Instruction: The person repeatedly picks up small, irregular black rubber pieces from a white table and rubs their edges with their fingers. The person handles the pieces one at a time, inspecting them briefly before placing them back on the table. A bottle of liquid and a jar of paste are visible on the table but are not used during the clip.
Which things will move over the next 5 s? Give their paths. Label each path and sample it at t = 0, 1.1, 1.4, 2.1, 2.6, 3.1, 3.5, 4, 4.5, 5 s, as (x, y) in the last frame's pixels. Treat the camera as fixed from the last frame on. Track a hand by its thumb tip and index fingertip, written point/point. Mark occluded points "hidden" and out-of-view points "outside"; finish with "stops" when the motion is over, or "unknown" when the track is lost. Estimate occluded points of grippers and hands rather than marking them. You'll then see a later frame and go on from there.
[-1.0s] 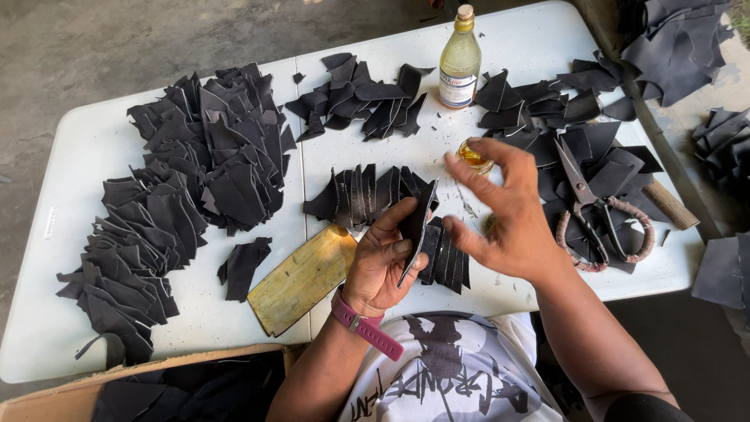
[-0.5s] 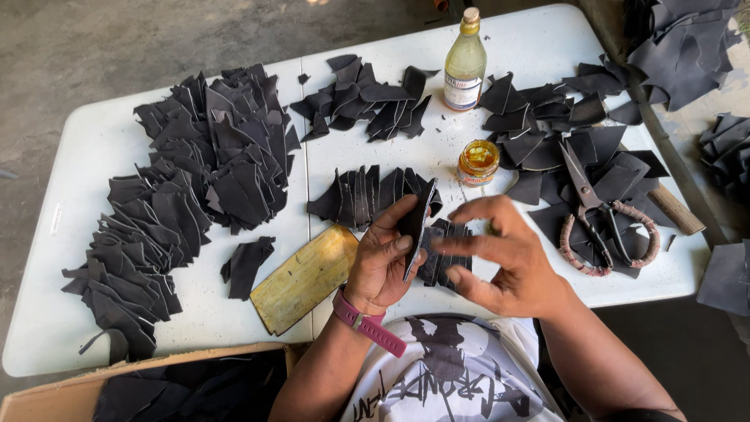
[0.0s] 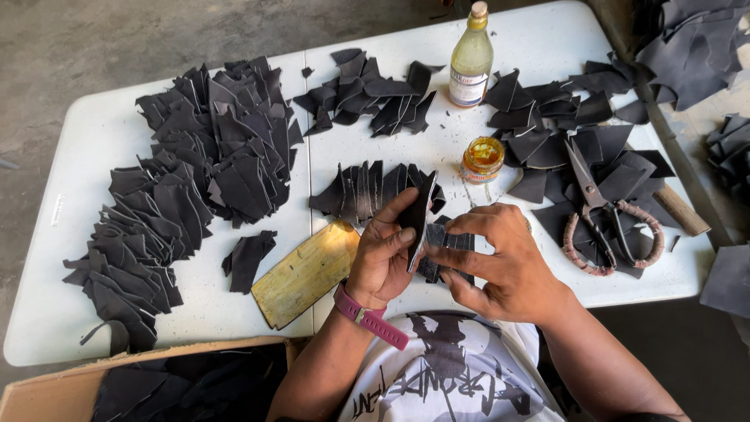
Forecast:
triangular black rubber piece: (420, 218) (411, 222) (409, 228) (329, 196) (309, 195) (319, 196) stops
tapered black rubber piece: hidden hidden hidden hidden hidden hidden hidden hidden (387, 127) (407, 214)
left hand: (409, 232)/(413, 190) (422, 234)/(396, 174) (426, 239)/(404, 181) (335, 201)/(333, 185) (302, 199)/(311, 192) (329, 174)/(330, 161) (398, 114)/(381, 111) (369, 80)/(368, 84) (381, 148)/(367, 100) (407, 205)/(409, 181)
right hand: (450, 279)/(429, 255) (463, 245)/(464, 191) (462, 238)/(452, 203) (505, 227)/(520, 179) (495, 223)/(505, 182) (498, 184)/(500, 153) (484, 182)/(480, 156) (484, 192)/(486, 171) (512, 192)/(510, 162) (525, 240)/(484, 180)

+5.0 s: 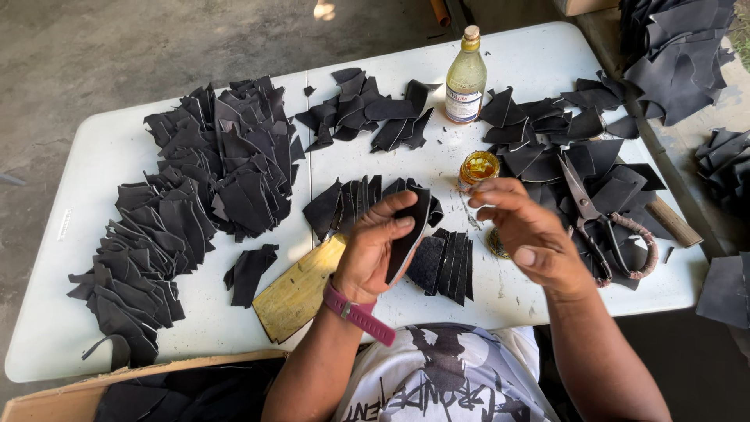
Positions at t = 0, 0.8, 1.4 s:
tapered black rubber piece: (408, 232) (415, 241) (416, 245)
right hand: (522, 259)/(482, 200) (475, 281)/(446, 227) (461, 287)/(451, 223)

